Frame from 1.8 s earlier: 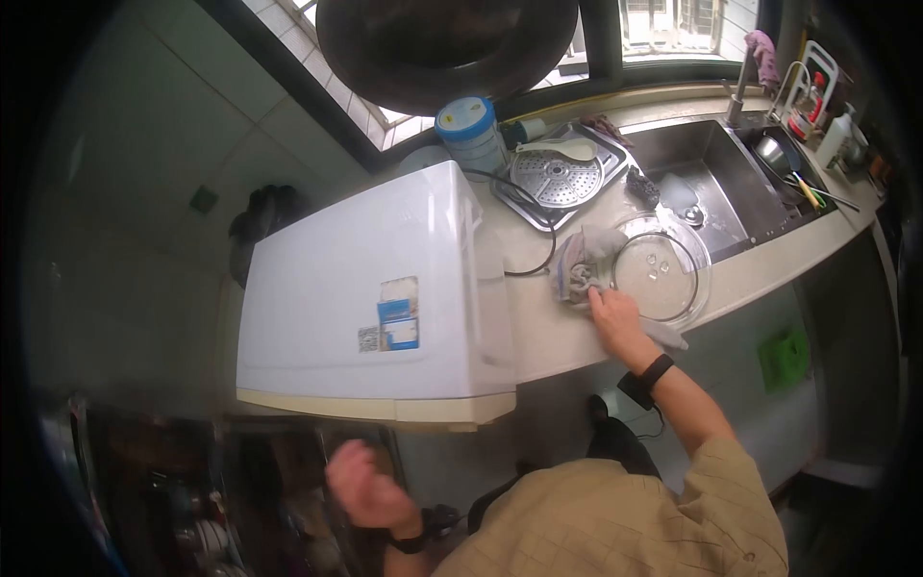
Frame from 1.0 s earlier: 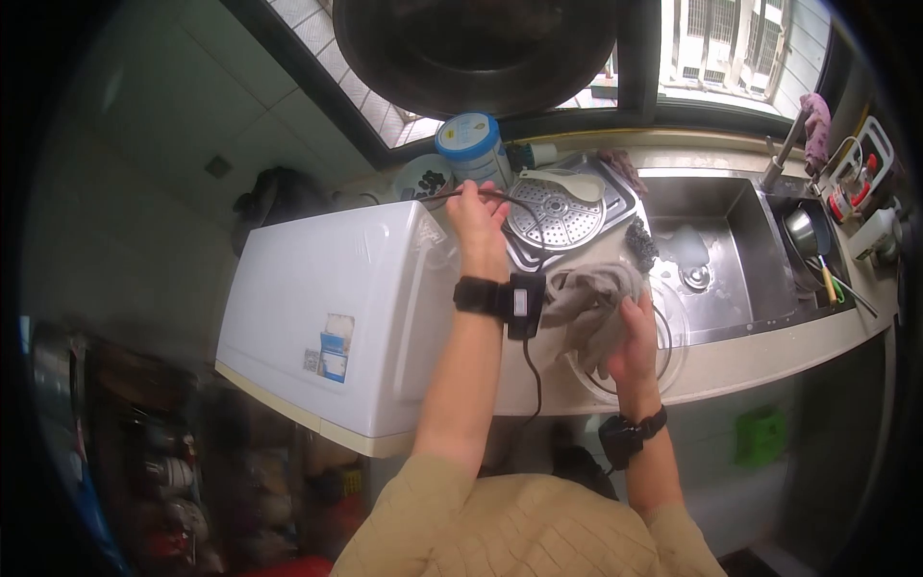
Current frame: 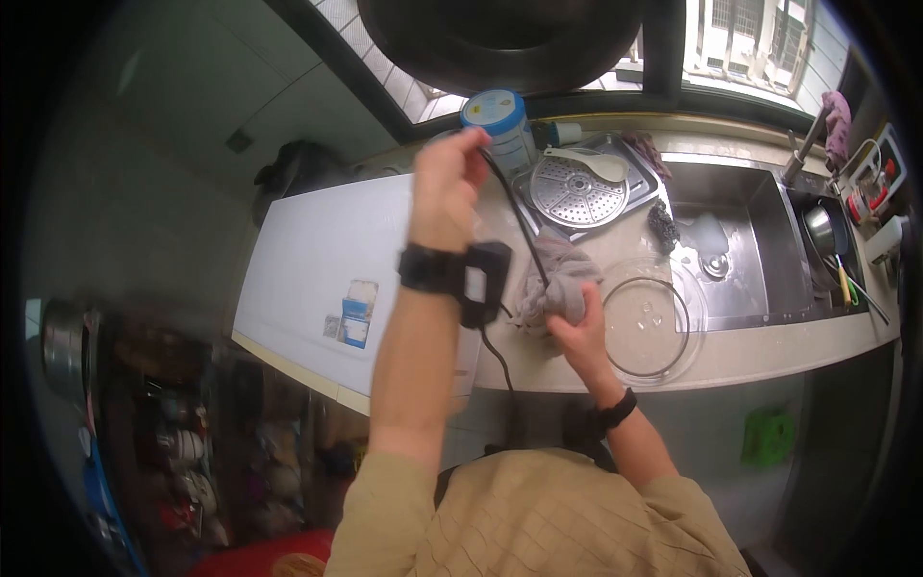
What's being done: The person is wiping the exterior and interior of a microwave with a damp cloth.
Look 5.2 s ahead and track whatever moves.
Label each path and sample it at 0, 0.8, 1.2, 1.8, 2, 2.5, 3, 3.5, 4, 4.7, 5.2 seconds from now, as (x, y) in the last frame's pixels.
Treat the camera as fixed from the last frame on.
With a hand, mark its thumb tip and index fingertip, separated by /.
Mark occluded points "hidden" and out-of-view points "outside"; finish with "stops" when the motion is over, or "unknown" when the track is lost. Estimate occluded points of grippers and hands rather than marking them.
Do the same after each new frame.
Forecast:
grey cleaning cloth: (560, 288) (568, 238) (566, 270) (533, 330) (516, 370) (459, 437) (459, 455) (380, 456) (407, 450) (392, 451) (493, 368)
black power cord with plug: (528, 234) (541, 185) (530, 228) (452, 387) (367, 475) (323, 527) (281, 545) (259, 565) (235, 545) (232, 523) (385, 358)
left hand: (472, 129)/(481, 132) (406, 27)/(450, 29) (353, 106)/(389, 105) (510, 230)/(525, 220) (419, 208)/(425, 196) (411, 421)/(417, 388) (384, 450)/(365, 428) (373, 470)/(337, 430) (244, 476)/(201, 446) (207, 437)/(173, 423) (153, 364)/(147, 362)
right hand: (550, 309)/(561, 287) (545, 245)/(566, 217) (557, 272)/(568, 252) (529, 315)/(538, 285) (521, 376)/(522, 343) (483, 403)/(496, 375) (499, 417)/(512, 388) (413, 452)/(390, 438) (430, 453)/(414, 433) (414, 461)/(397, 431) (502, 315)/(508, 281)

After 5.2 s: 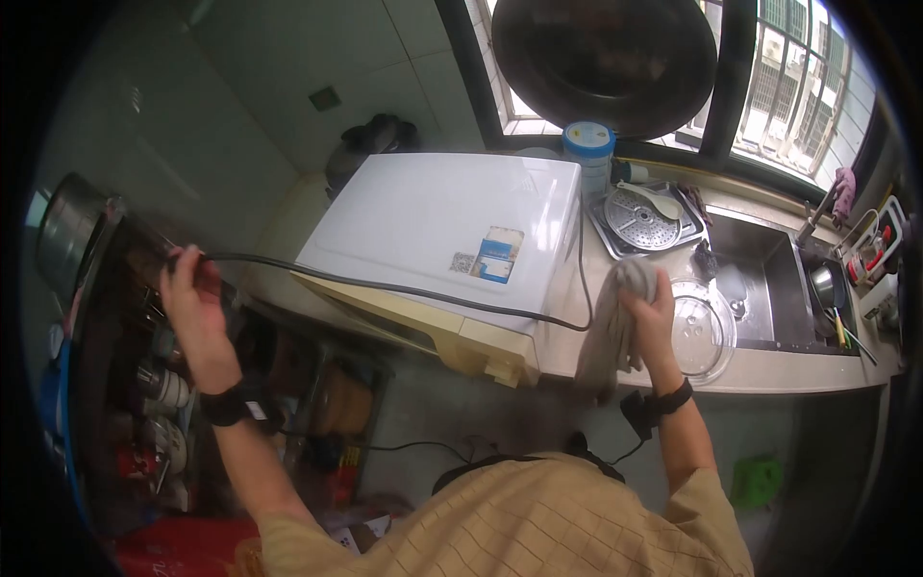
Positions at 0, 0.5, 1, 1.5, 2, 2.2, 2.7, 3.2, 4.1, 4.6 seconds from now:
grey cleaning cloth: (617, 317) (544, 322) (566, 312) (394, 91) (344, 259) (409, 228) (432, 220) (415, 214) (731, 410) (793, 360)
black power cord with plug: (498, 309) (516, 310) (526, 333) (522, 337) (418, 293) (632, 357) (615, 373) (627, 368) (640, 334) (640, 334)
left hand: (206, 250)/(195, 248) (394, 267)/(385, 262) (381, 297)/(371, 287) (376, 330)/(368, 316) (376, 318)/(357, 247) (405, 286)/(397, 235) (410, 272)/(410, 243) (407, 257)/(403, 245) (688, 411)/(693, 394) (674, 308)/(677, 299)
right hand: (621, 280)/(628, 254) (555, 270)/(546, 253) (608, 234)/(595, 211) outside (426, 298)/(423, 268) (632, 207)/(630, 194) (606, 266)/(603, 245) (632, 271)/(634, 250) (740, 408)/(750, 390) (793, 354)/(794, 344)

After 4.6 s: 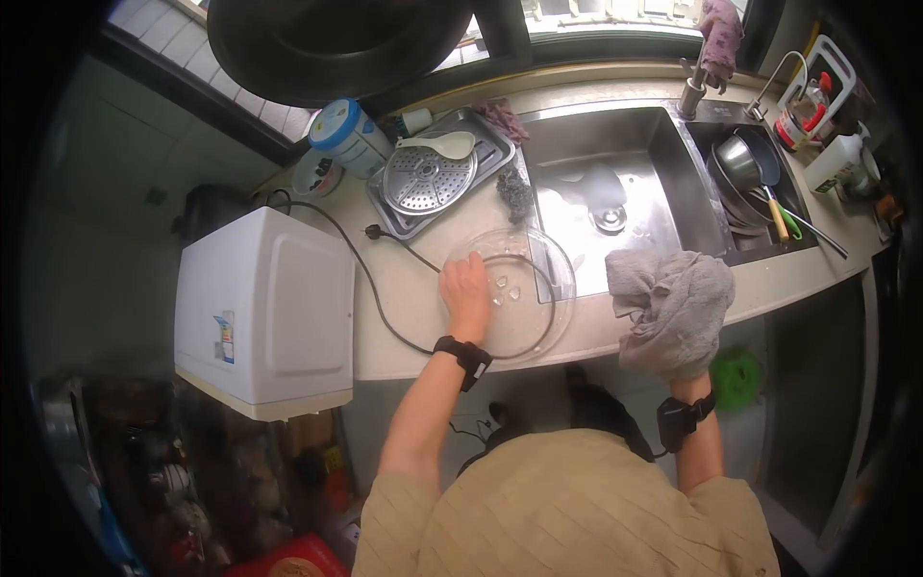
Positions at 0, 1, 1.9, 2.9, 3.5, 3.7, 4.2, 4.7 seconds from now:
grey cleaning cloth: (672, 309) (613, 268) (580, 270) (606, 237) (632, 237) (614, 274) (618, 268) (603, 276)
turntable roller ring: (505, 306) (534, 279) (507, 220) (544, 241) (580, 275) (554, 263) (340, 292) (397, 313)
left hand: (476, 274)/(477, 262) (475, 241)/(470, 227) (495, 289)/(500, 285) (515, 276)/(518, 257) (496, 270)/(515, 251) (485, 264)/(496, 253) (368, 311)/(357, 303) (441, 316)/(432, 317)
right hand: (673, 298)/(679, 277) (636, 236)/(613, 224) (622, 224)/(597, 208) (590, 253)/(620, 188) (663, 236)/(643, 204) (618, 249)/(630, 209) (633, 233)/(615, 224) (601, 250)/(590, 235)

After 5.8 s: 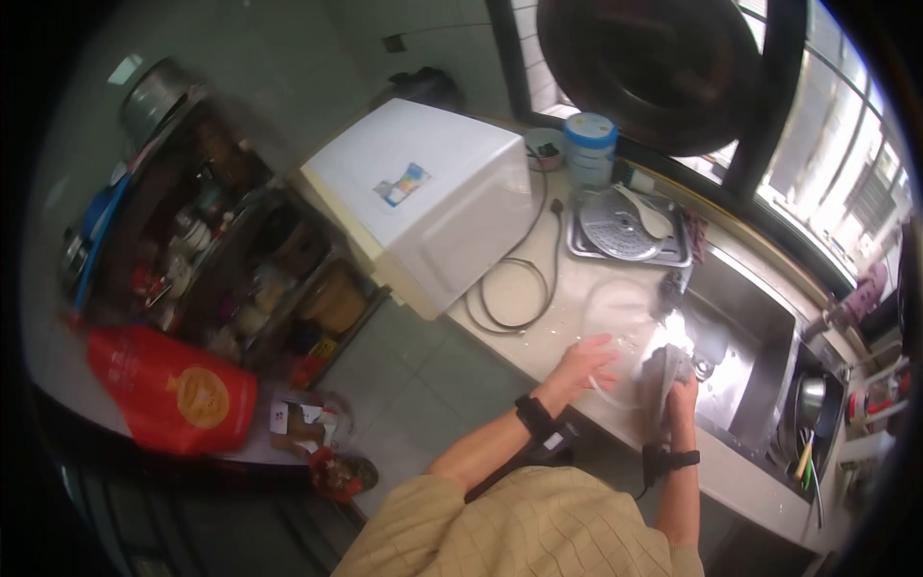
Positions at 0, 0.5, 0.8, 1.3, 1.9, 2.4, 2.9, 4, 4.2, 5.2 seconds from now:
grey cleaning cloth: (663, 381) (630, 325) (648, 313) (657, 367) (672, 367) (654, 391) (641, 368) (634, 300) (585, 308) (576, 307)
glass turntable plate: (627, 343) (612, 340) (599, 334) (618, 311) (639, 319) (630, 308) (652, 360) (462, 390) (384, 390) (279, 320)
left hand: (608, 354)/(603, 336) (592, 370)/(597, 338) (562, 373)/(576, 333) (578, 341)/(581, 307) (579, 315)/(583, 310) (573, 305)/(577, 306) (592, 335)/(597, 338) (408, 388)/(417, 389) (342, 400)/(350, 400) (251, 328)/(254, 327)
right hand: (666, 368)/(668, 354) (603, 350)/(617, 306) (649, 326)/(668, 288) (661, 354)/(670, 335) (703, 369)/(689, 339) (678, 379)/(668, 350) (662, 369)/(643, 347) (631, 316)/(645, 301) (565, 334)/(573, 315) (353, 282)/(355, 264)

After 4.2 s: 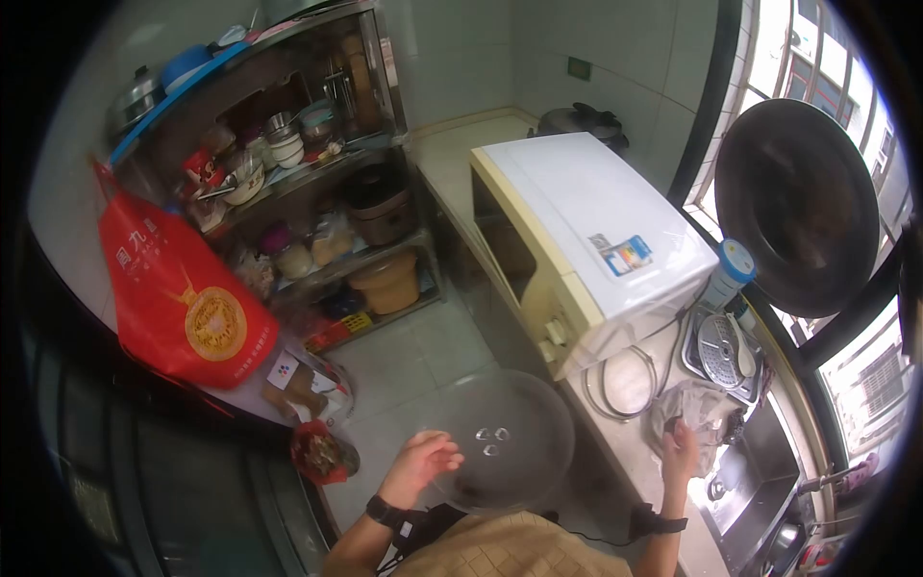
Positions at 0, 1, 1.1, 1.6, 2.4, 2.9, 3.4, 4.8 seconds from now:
glass turntable plate: (495, 440) (369, 300) (364, 295) (334, 281) (569, 164) (604, 203) (595, 200) (444, 124)
cream microwave door with dark window: (506, 242) (506, 242) (506, 242) (496, 231) (509, 239) (507, 236) (517, 239) (427, 250)
left hand: (441, 435)/(446, 435) (328, 293)/(332, 292) (327, 285)/(331, 286) (305, 268)/(309, 270) (530, 153)/(534, 161) (575, 172)/(581, 184) (573, 170)/(580, 179) (385, 106)/(407, 97)
right hand: (665, 437)/(677, 423) (506, 314)/(514, 296) (515, 321)/(522, 311) (519, 308)/(523, 309) (515, 315)/(522, 319) (507, 308)/(512, 314) (549, 334)/(547, 307) (377, 304)/(380, 324)

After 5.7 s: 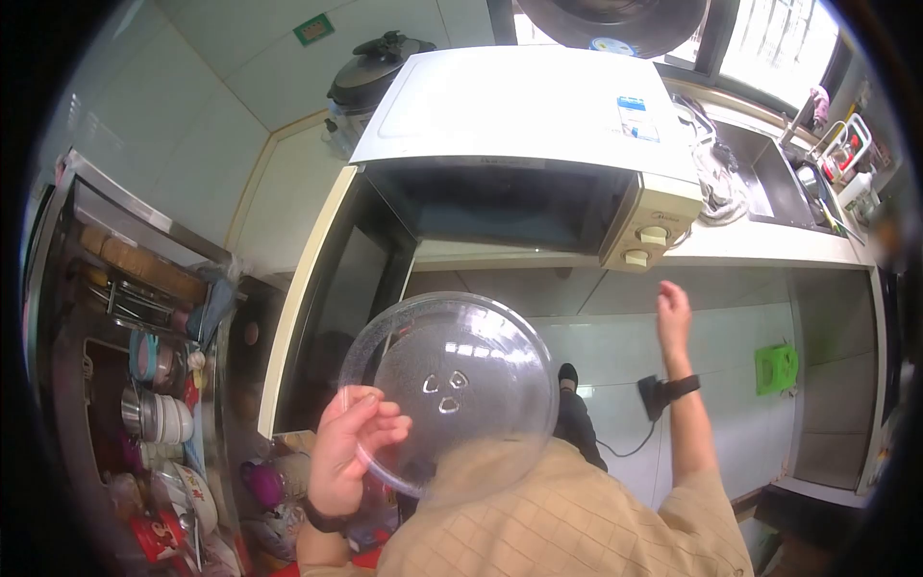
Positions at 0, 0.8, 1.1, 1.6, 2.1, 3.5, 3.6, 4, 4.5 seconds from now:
grey cleaning cloth: (720, 190) (707, 187) (722, 187) (819, 223) (840, 298) (640, 324) (646, 323) (625, 300) (616, 373)
glass turntable plate: (447, 392) (507, 343) (590, 357) (714, 290) (711, 230) (723, 228) stops
cream microwave door with dark window: (339, 300) (339, 300) (339, 300) (339, 300) (339, 300) (452, 274) (453, 266) (433, 252) (408, 316)
left hand: (373, 396)/(378, 394) (463, 373)/(464, 361) (549, 370)/(548, 360) (692, 279)/(690, 282) (697, 227)/(695, 228) (557, 336)/(500, 305) (555, 329)/(504, 298) (548, 313)/(502, 287) (496, 380)/(449, 347)
right hand: (672, 291)/(674, 275) (691, 209)/(699, 196) (746, 184)/(743, 183) (866, 231)/(854, 215) (871, 303)/(864, 281) (666, 336)/(651, 314) (676, 329)/(657, 303) (597, 319)/(609, 293) (585, 396)/(591, 376)

